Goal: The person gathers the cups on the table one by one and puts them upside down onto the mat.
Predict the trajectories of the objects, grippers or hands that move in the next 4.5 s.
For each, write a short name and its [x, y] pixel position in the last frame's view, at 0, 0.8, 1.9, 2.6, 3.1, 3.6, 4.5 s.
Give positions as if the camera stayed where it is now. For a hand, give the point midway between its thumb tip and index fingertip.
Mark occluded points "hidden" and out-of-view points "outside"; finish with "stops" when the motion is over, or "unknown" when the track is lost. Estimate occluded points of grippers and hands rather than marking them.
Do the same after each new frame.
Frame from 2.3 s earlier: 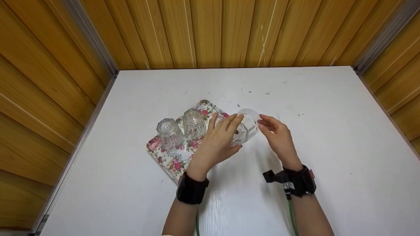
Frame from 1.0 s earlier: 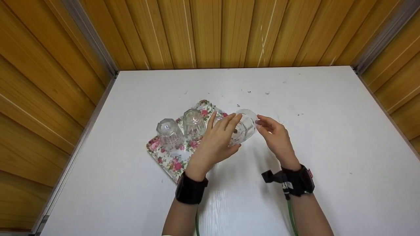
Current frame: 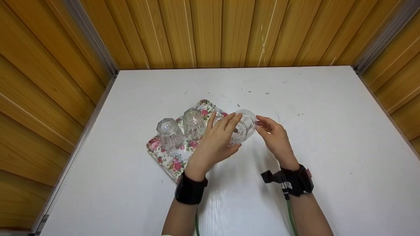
clear faceted glass cup: [242, 127] [242, 128] [240, 133] [236, 134] [233, 134] [231, 134] [228, 135]
right hand: [259, 123] [258, 124] [257, 127] [250, 131] [248, 132] [246, 134] [244, 136]

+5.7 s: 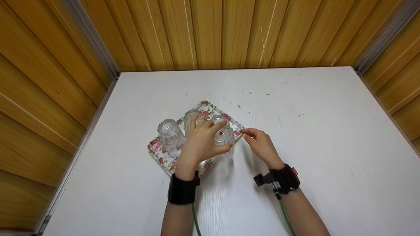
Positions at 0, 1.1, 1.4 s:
clear faceted glass cup: [222, 138] [216, 141] [214, 142]
left hand: [232, 135] [223, 133] [221, 132]

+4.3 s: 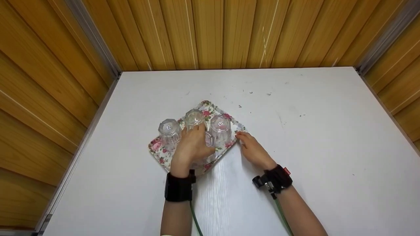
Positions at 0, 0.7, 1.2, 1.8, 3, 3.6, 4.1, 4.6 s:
left hand: [213, 138] [211, 140] [213, 138] [196, 136] [178, 150] [170, 148] [167, 156] [167, 160]

